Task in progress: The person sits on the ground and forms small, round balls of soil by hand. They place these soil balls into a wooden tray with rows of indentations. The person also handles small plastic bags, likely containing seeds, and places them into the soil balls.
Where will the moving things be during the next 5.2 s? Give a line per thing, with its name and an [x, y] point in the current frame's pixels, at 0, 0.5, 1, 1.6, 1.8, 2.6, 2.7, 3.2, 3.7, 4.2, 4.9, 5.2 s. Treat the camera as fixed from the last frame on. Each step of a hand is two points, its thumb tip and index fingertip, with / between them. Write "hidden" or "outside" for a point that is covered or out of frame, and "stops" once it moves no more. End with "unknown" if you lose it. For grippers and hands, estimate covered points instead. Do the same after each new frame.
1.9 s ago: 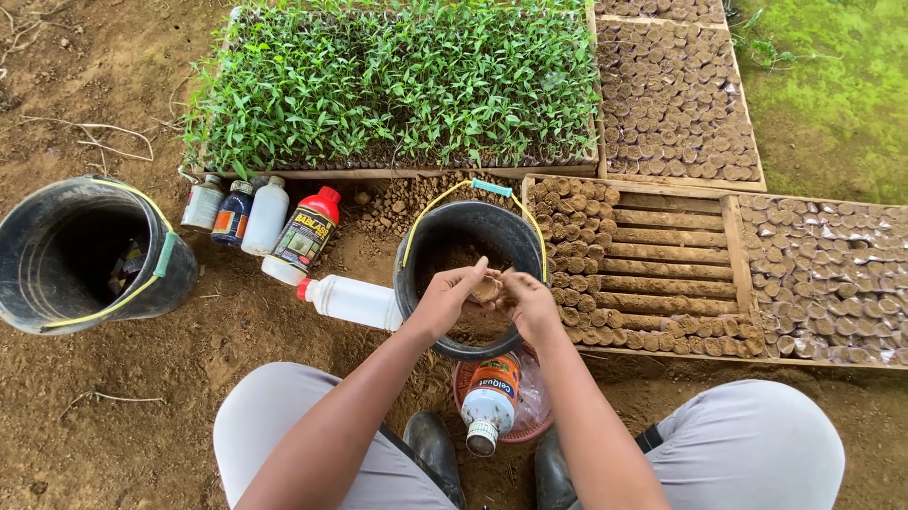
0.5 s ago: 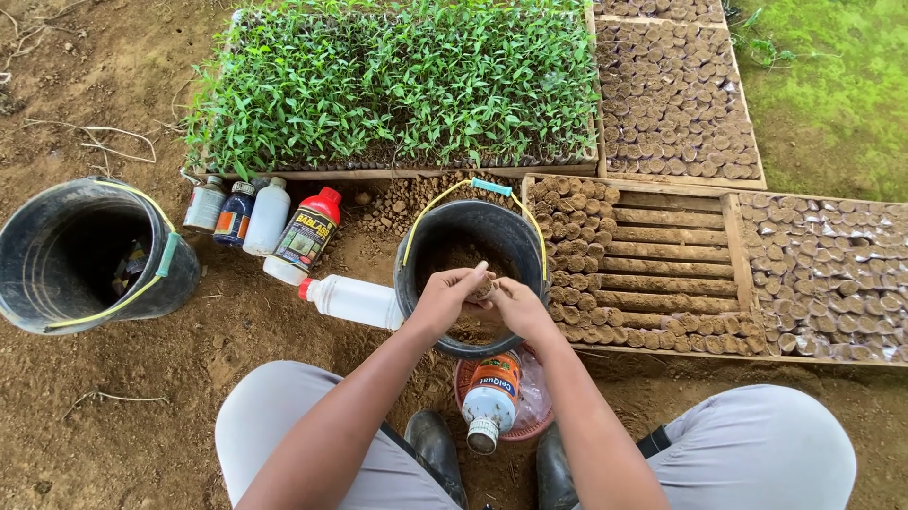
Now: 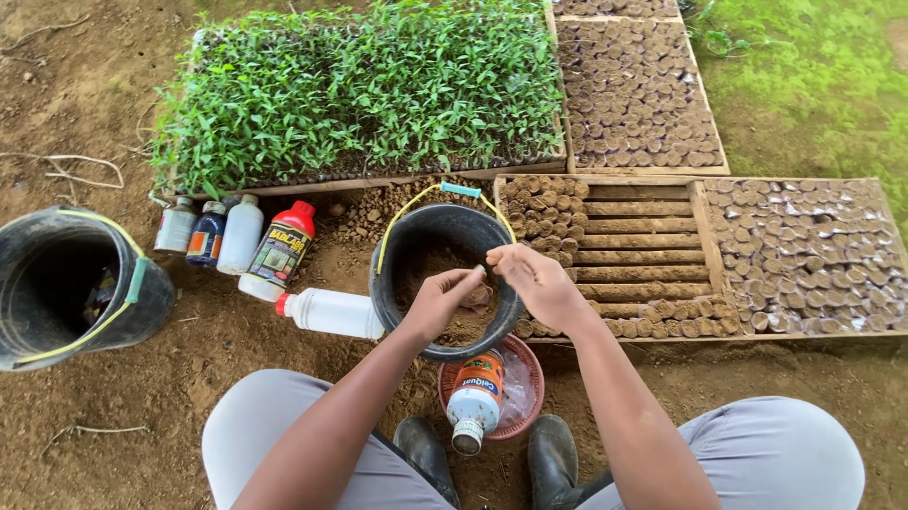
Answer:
small clear plastic seedling bag: [475, 295] [499, 300] [576, 285] [563, 291] [569, 290] hidden hidden hidden hidden hidden hidden hidden
small clear plastic seedling bag: hidden hidden hidden hidden hidden hidden hidden hidden [495, 316] [470, 278] [474, 270] [479, 274]
left hand: [478, 274]/[485, 276] [493, 258]/[507, 273] [532, 296]/[519, 298] [510, 298]/[500, 291] [512, 300]/[500, 292] [503, 330]/[489, 310] [499, 334]/[484, 311] [470, 341]/[455, 311] [480, 340]/[468, 297] [465, 293]/[458, 267] [475, 300]/[462, 280] [479, 301]/[464, 281]
right hand: [501, 256]/[490, 256] [503, 331]/[497, 304] [571, 296]/[577, 282] [564, 303]/[565, 288] [563, 303]/[565, 286] [550, 291]/[550, 290] [537, 315]/[537, 314] [510, 384]/[517, 374] [506, 316]/[502, 315] [496, 260]/[484, 273] [485, 266]/[482, 270] [490, 267]/[488, 272]

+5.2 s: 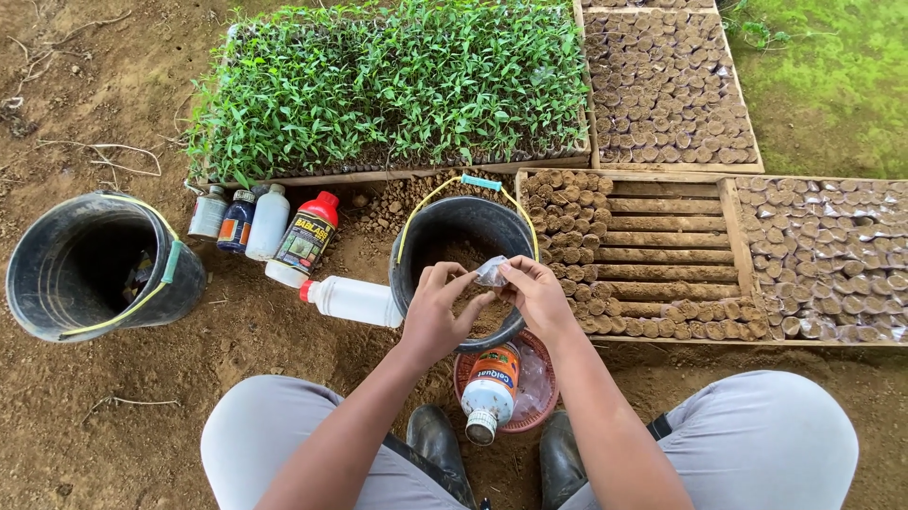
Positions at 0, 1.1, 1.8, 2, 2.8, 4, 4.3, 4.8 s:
small clear plastic seedling bag: [491, 272] [488, 271] [485, 271] [471, 265] [442, 267] [472, 287] stops
left hand: [489, 298]/[475, 279] [483, 296]/[482, 284] [491, 312]/[483, 287] [480, 300]/[469, 281] [441, 311]/[444, 281] [467, 333]/[470, 302] stops
right hand: [502, 265]/[500, 270] [502, 266]/[500, 272] [499, 271]/[496, 277] [491, 278]/[487, 283] [450, 329]/[454, 319] [509, 232]/[488, 266] [508, 238]/[477, 269] [463, 282]/[463, 299]

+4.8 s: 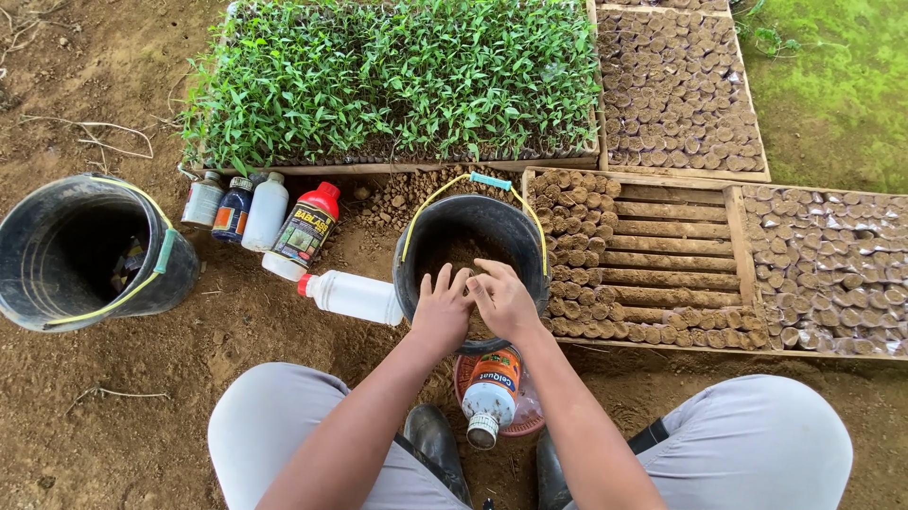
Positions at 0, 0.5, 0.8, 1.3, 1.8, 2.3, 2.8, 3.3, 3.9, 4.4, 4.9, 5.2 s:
small clear plastic seedling bag: [470, 286] [469, 285] [470, 287] [476, 280] [490, 277] [497, 273] [473, 270] [464, 267] [471, 280] stops
left hand: [468, 328]/[471, 291] [465, 327]/[467, 293] [465, 330]/[470, 293] [461, 317]/[470, 295] [477, 333]/[484, 294] [494, 319]/[504, 283] [480, 278]/[479, 258] [482, 283]/[474, 261] [489, 294]/[483, 268] stops
right hand: [470, 278]/[468, 295] [479, 309]/[485, 290] [486, 316]/[482, 306] [490, 282]/[470, 275] [499, 274]/[492, 262] [508, 274]/[502, 261] [499, 270]/[487, 264] [508, 259]/[493, 276] [478, 289]/[476, 272] [467, 304]/[463, 289] [473, 298]/[471, 288] [501, 285]/[497, 279]

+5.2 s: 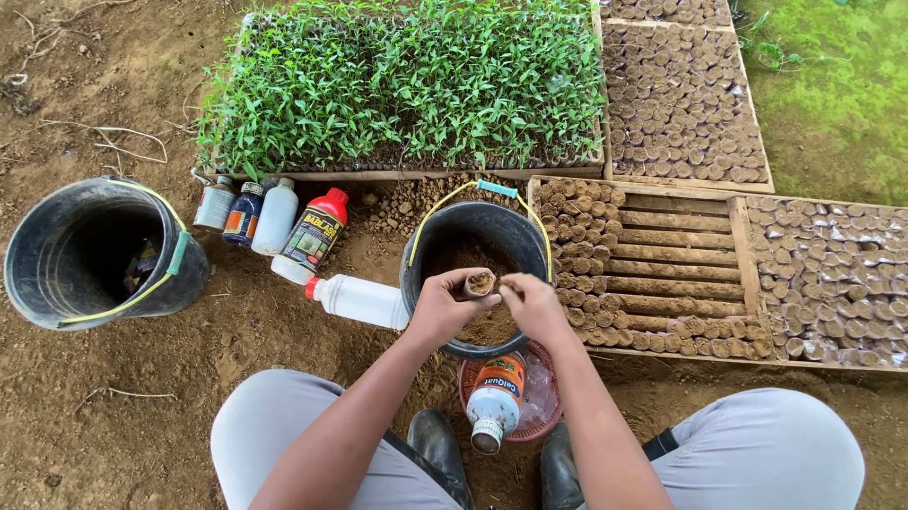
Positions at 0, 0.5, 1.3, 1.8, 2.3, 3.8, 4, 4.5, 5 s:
left hand: [493, 304]/[488, 275] [497, 303]/[493, 273] [497, 310]/[491, 279] [496, 308]/[493, 291] [495, 309]/[495, 282] [468, 266]/[488, 277] [478, 274]/[490, 276] [479, 272]/[491, 271] [483, 279]/[488, 273]
right hand: [504, 291]/[500, 285] [480, 322]/[487, 322] [556, 213]/[524, 248] [539, 218]/[514, 259] [547, 218]/[522, 260] [481, 270]/[485, 250] [490, 264]/[490, 244] [494, 270]/[492, 249] [523, 260]/[513, 247]

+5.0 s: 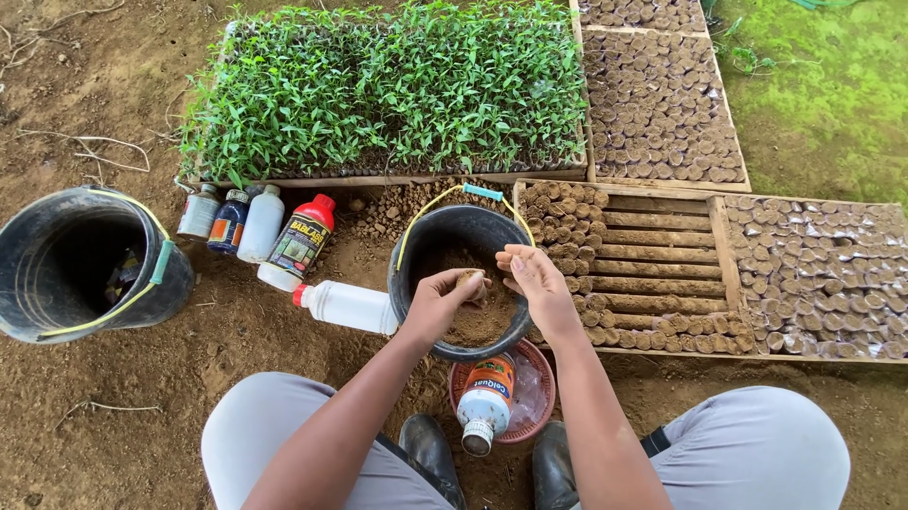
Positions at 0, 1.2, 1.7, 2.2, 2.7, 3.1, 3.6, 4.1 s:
small clear plastic seedling bag: [474, 288] [591, 290] [602, 316] [603, 322] hidden hidden hidden hidden
small clear plastic seedling bag: hidden hidden hidden hidden hidden hidden [521, 352] [499, 307]
left hand: [476, 279]/[481, 273] [547, 316]/[533, 292] [513, 325]/[505, 303] [512, 326]/[505, 305] [509, 330]/[499, 307] [485, 338]/[476, 312] [476, 344]/[466, 314] [492, 326]/[490, 281]
right hand: [516, 260]/[505, 248] [583, 303]/[587, 288] [600, 321]/[601, 314] [607, 326]/[597, 320] [618, 323]/[606, 310] [538, 347]/[532, 343] [526, 360]/[526, 354] [516, 319]/[517, 319]

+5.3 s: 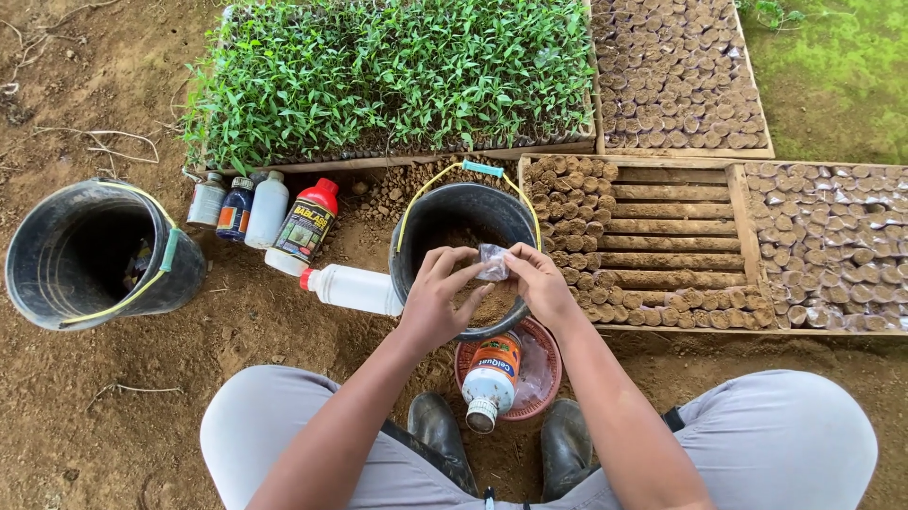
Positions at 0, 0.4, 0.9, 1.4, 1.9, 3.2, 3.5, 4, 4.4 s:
small clear plastic seedling bag: [492, 262] [496, 262] [488, 264] [488, 267] [456, 266] [468, 278] stops
left hand: [485, 288]/[487, 268] [493, 300]/[490, 276] [497, 313]/[490, 279] [499, 324]/[489, 282] [468, 320]/[456, 282] [456, 316]/[469, 293] [455, 314]/[469, 297] [459, 311]/[468, 296] [458, 311]/[467, 288]
right hand: [503, 253]/[499, 261] [510, 251]/[506, 259] [500, 257]/[496, 257] [496, 252]/[494, 252] [473, 316]/[491, 302] [496, 309]/[484, 294] [491, 292]/[488, 284] [481, 278]/[469, 266] [490, 294]/[477, 292]

